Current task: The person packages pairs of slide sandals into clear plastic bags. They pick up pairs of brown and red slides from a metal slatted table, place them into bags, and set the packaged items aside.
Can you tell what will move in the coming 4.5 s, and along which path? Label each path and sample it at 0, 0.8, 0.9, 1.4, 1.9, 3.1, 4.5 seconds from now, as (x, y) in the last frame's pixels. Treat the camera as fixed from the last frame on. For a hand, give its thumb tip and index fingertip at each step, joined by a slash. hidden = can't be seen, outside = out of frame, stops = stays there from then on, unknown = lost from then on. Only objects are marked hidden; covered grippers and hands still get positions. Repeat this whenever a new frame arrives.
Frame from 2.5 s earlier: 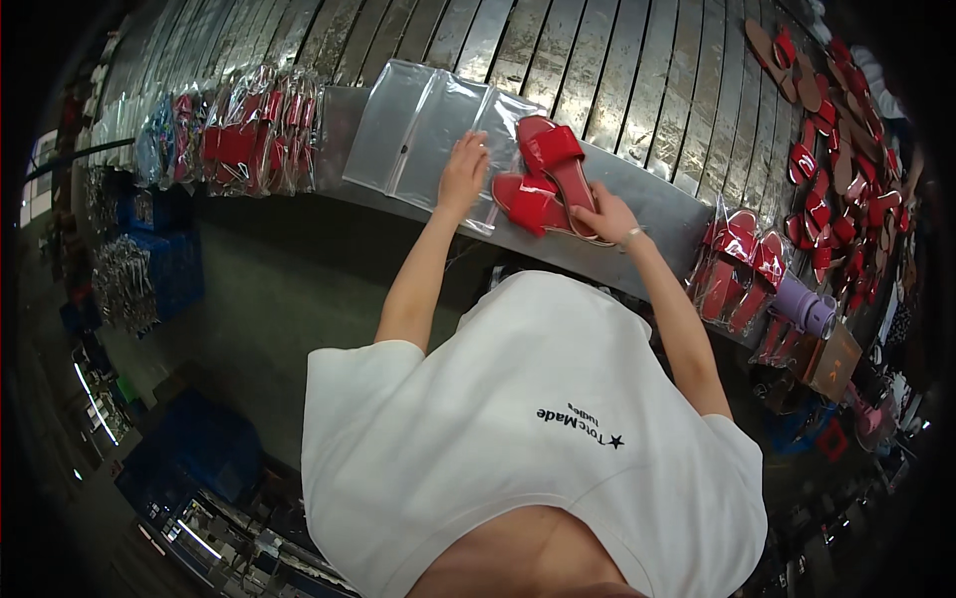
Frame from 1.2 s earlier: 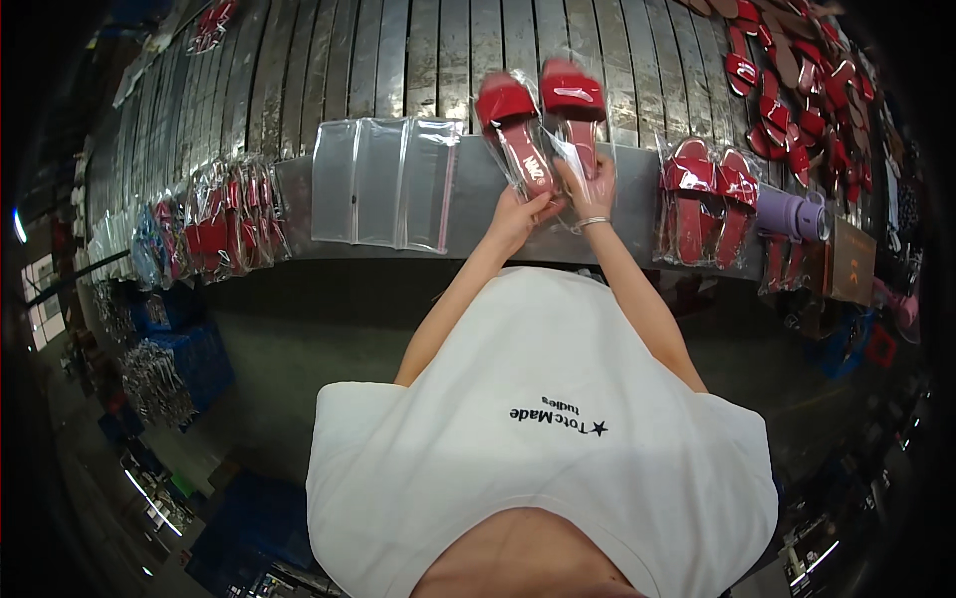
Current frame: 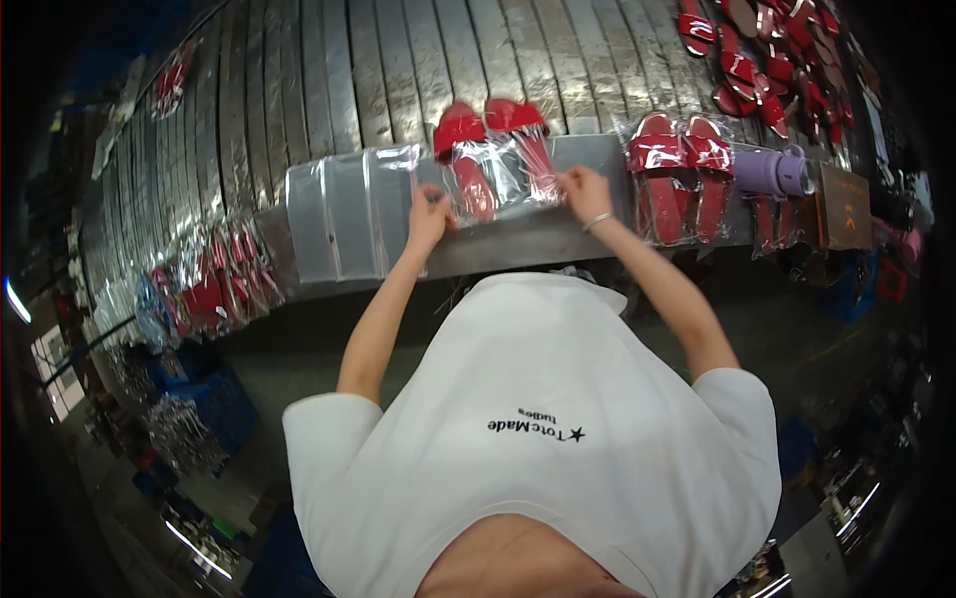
pair of red slide sandals: (496, 154) (677, 210) (677, 215) (691, 184) stops
pair of red slide sandals: hidden outside outside outside (520, 92) (456, 174) (426, 98)
clear plastic bag: (500, 167) (674, 208) (676, 214) (691, 182) stops
clear plastic bag: hidden hidden hidden hidden hidden (372, 217) (401, 94)
left hand: (455, 205)/(458, 208) outside outside (591, 14)/(592, 10) (452, 105)/(506, 112) (382, 213)/(375, 200) (493, 180)/(476, 148)
right hand: (560, 186)/(566, 176) (715, 205)/(724, 218) (717, 213)/(728, 224) (640, 72)/(650, 37) (562, 113)/(570, 108) (471, 213)/(492, 187) (461, 136)/(480, 126)

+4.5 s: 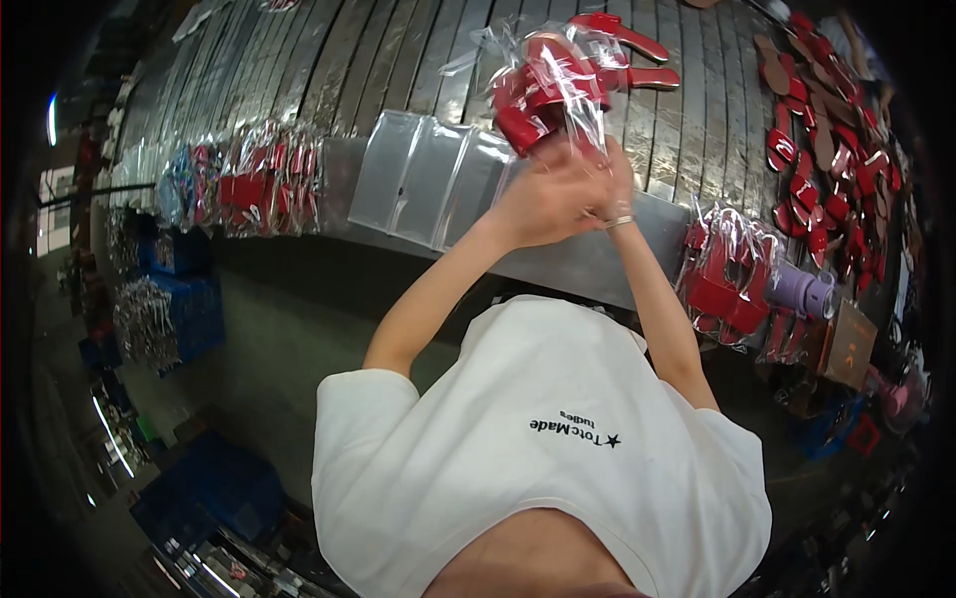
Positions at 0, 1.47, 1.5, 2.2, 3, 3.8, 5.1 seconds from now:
pair of red slide sandals: (550, 105) (583, 158) (583, 158) (739, 274) stops
pair of red slide sandals: (624, 54) (624, 54) (624, 54) (624, 54) (585, 138) (531, 205) (616, 124)
clear plastic bag: (545, 90) (577, 191) (578, 190) (737, 275) stops
clear plastic bag: hidden hidden hidden hidden hidden (471, 192) (608, 122)
left hand: (590, 200)/(592, 166) (514, 234)/(519, 220) (520, 234)/(529, 221) (680, 272)/(684, 269) (536, 127)/(545, 104) (462, 183)/(457, 169) (586, 242)/(588, 210)
right hand: (572, 152)/(588, 150) (635, 316)/(627, 302) (630, 286)/(624, 273) (744, 324)/(742, 337) (693, 214)/(715, 198) (544, 217)/(565, 209) (626, 158)/(623, 169)

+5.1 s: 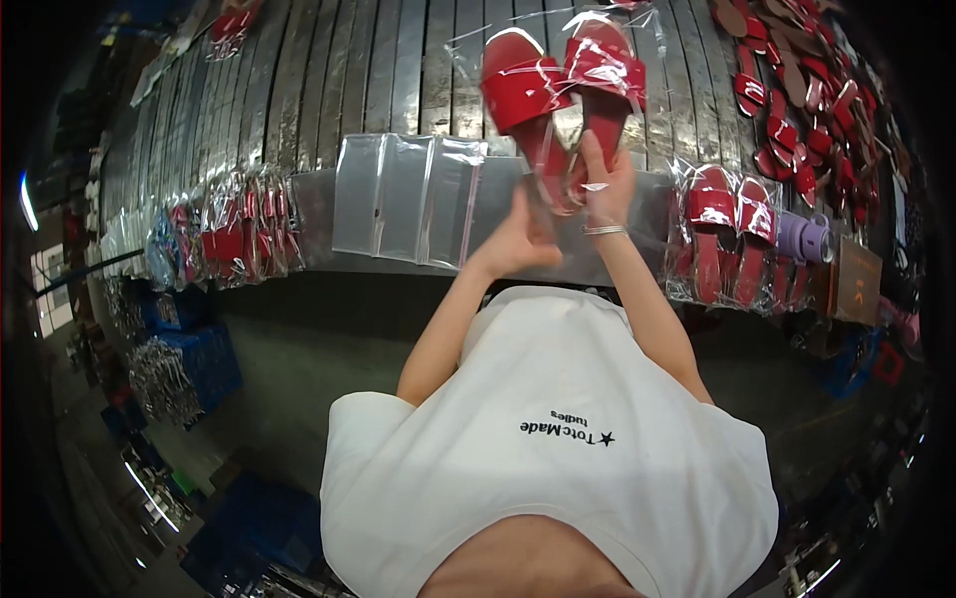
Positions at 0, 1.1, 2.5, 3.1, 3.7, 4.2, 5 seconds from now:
pair of red slide sandals: (568, 105) (551, 152) (725, 262) (741, 242) stops
pair of red slide sandals: hidden hidden outside (575, 185) (506, 200) (441, 176) (558, 163)
clear plastic bag: (560, 105) (550, 181) (720, 260) (741, 239) stops
clear plastic bag: hidden hidden hidden hidden (439, 198) (438, 185) (558, 178)
left hand: (559, 231)/(557, 197) (490, 237)/(498, 218) outside (520, 138)/(517, 133) (437, 190)/(433, 185) (482, 202)/(487, 185) (561, 239)/(557, 210)
right hand: (585, 138)/(585, 149) (633, 289)/(626, 272) (777, 264)/(789, 272) (565, 217)/(562, 196) (535, 208)/(554, 200) (489, 199)/(499, 199) (584, 196)/(599, 185)

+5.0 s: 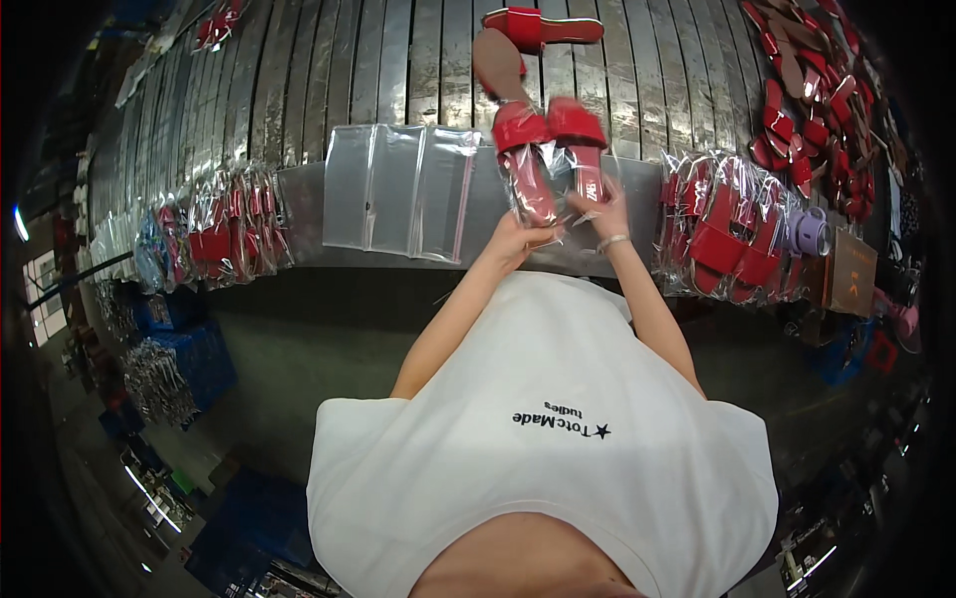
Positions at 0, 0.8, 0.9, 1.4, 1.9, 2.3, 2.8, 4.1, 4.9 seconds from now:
pair of red slide sandals: (550, 152) (539, 143) (539, 143) (539, 143) (627, 152) (747, 239) (751, 220) (746, 228) (746, 228)
pair of red slide sandals: (520, 45) (520, 45) (520, 45) (520, 45) (520, 45) (516, 59) (519, 108) (501, 195) (493, 94)
clear plastic bag: (550, 167) (545, 179) (546, 179) (539, 186) (624, 163) (743, 242) (748, 225) (746, 232) (746, 232)
clear plastic bag: hidden hidden hidden hidden hidden hidden hidden (432, 196) (503, 105)
left hand: (554, 230)/(549, 200) (490, 233)/(502, 238) (488, 232)/(499, 237) (472, 227)/(473, 217) (565, 194)/(576, 191) (514, 83)/(478, 87) (595, 148)/(570, 120) (428, 182)/(424, 171) (517, 217)/(515, 210)
right hand: (576, 186)/(591, 174) (548, 257)/(557, 257) (512, 244)/(521, 241) (627, 274)/(616, 262) (688, 217)/(677, 219) (756, 285)/(756, 297) (764, 255)/(778, 249) (525, 213)/(546, 196) (522, 139)/(535, 138)

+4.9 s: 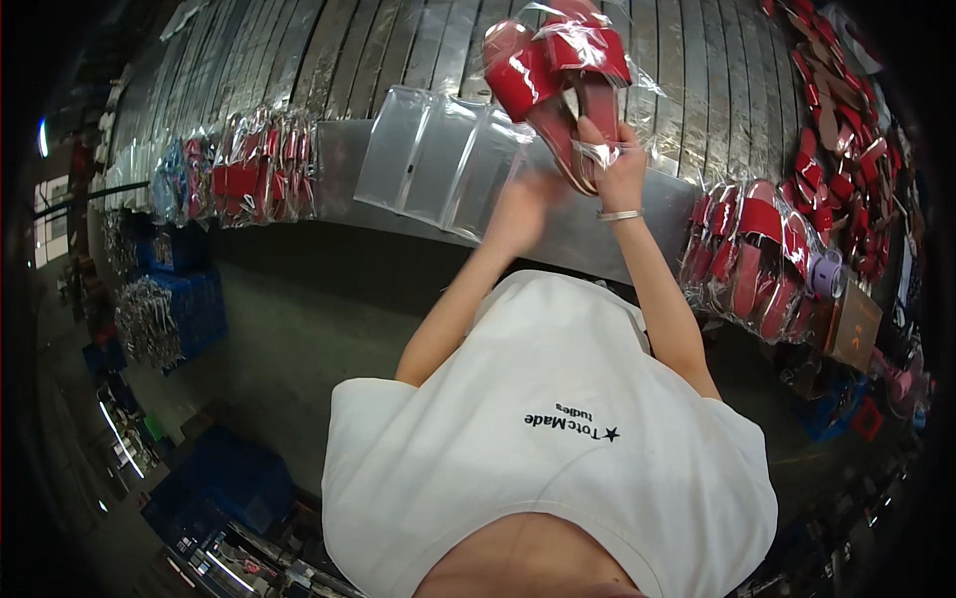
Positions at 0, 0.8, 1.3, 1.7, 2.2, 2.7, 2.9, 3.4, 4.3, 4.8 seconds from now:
pair of red slide sandals: (560, 82) (584, 136) (584, 136) (595, 147) (793, 273) (778, 254) (787, 271) (778, 266) stops
pair of red slide sandals: hidden hidden hidden outside outside outside (598, 14) (560, 142) (548, 189) (481, 146)
clear plastic bag: (571, 93) (586, 167) (576, 170) (591, 160) (786, 273) (774, 259) (786, 271) (778, 262) stops
clear plastic bag: hidden hidden hidden hidden hidden hidden hidden hidden (463, 171) (477, 126)
left hand: (562, 203)/(559, 197) (531, 213)/(540, 219) (515, 213)/(520, 199) (534, 151)/(533, 163) outside/(638, 3) (601, 5)/(604, 20) (603, 15)/(596, 17) (526, 137)/(515, 115) (475, 165)/(471, 159) (541, 190)/(548, 174)
right hand: (582, 128)/(593, 132) (547, 232)/(553, 218) (651, 290)/(646, 273) (637, 179)/(626, 190) (753, 210)/(756, 206) (782, 266)/(814, 265) (749, 232)/(786, 224) (690, 175)/(720, 152) (571, 216)/(592, 198) (532, 187)/(547, 164)

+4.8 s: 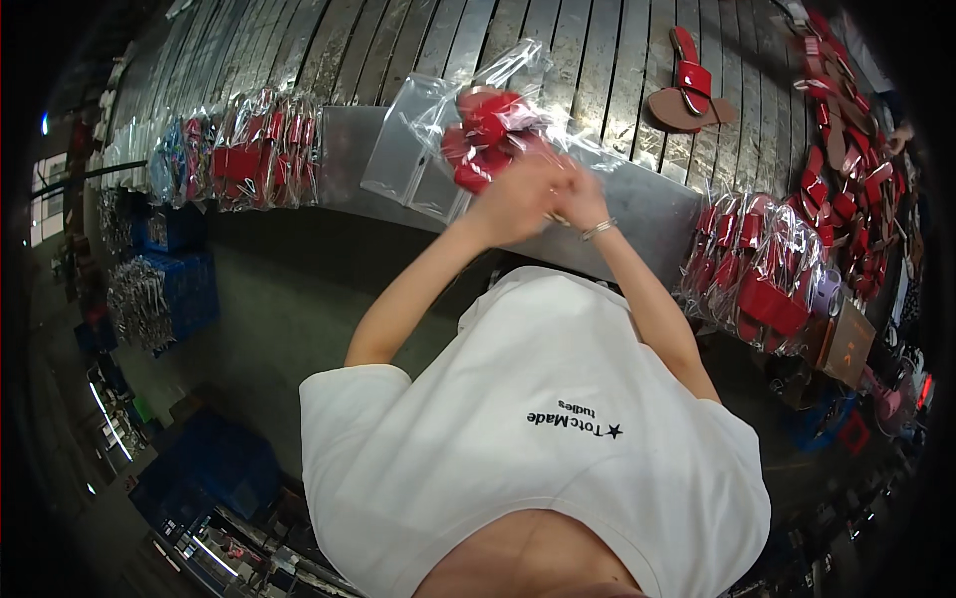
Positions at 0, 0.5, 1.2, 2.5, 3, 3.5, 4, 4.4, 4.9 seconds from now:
pair of red slide sandals: (493, 142) (586, 113) (599, 132) (808, 226) (755, 283) (781, 282) stops
pair of red slide sandals: (690, 93) (690, 93) (690, 93) (690, 93) (685, 95) (723, 109) (699, 196) (704, 282) (613, 250)
clear plastic bag: (493, 123) (581, 123) (590, 167) (793, 236) (751, 285) (779, 285) stops
clear plastic bag: hidden (656, 204) (656, 204) (656, 204) (656, 204) (656, 204) (656, 204) (595, 202) (638, 200)
left hand: (553, 191)/(562, 176) (574, 207)/(574, 180) (548, 198)/(554, 212) (729, 216)/(736, 203) (664, 109)/(657, 90) outside (671, 165)/(670, 148) (619, 225)/(626, 203) (632, 188)/(634, 185)
right hand: (542, 186)/(558, 164) (593, 155)/(607, 164) (578, 204)/(589, 192) (805, 278)/(804, 261) (784, 328)/(799, 331) (770, 138)/(790, 118) (681, 244)/(693, 237) (676, 327)/(695, 317) (623, 286)/(631, 276)

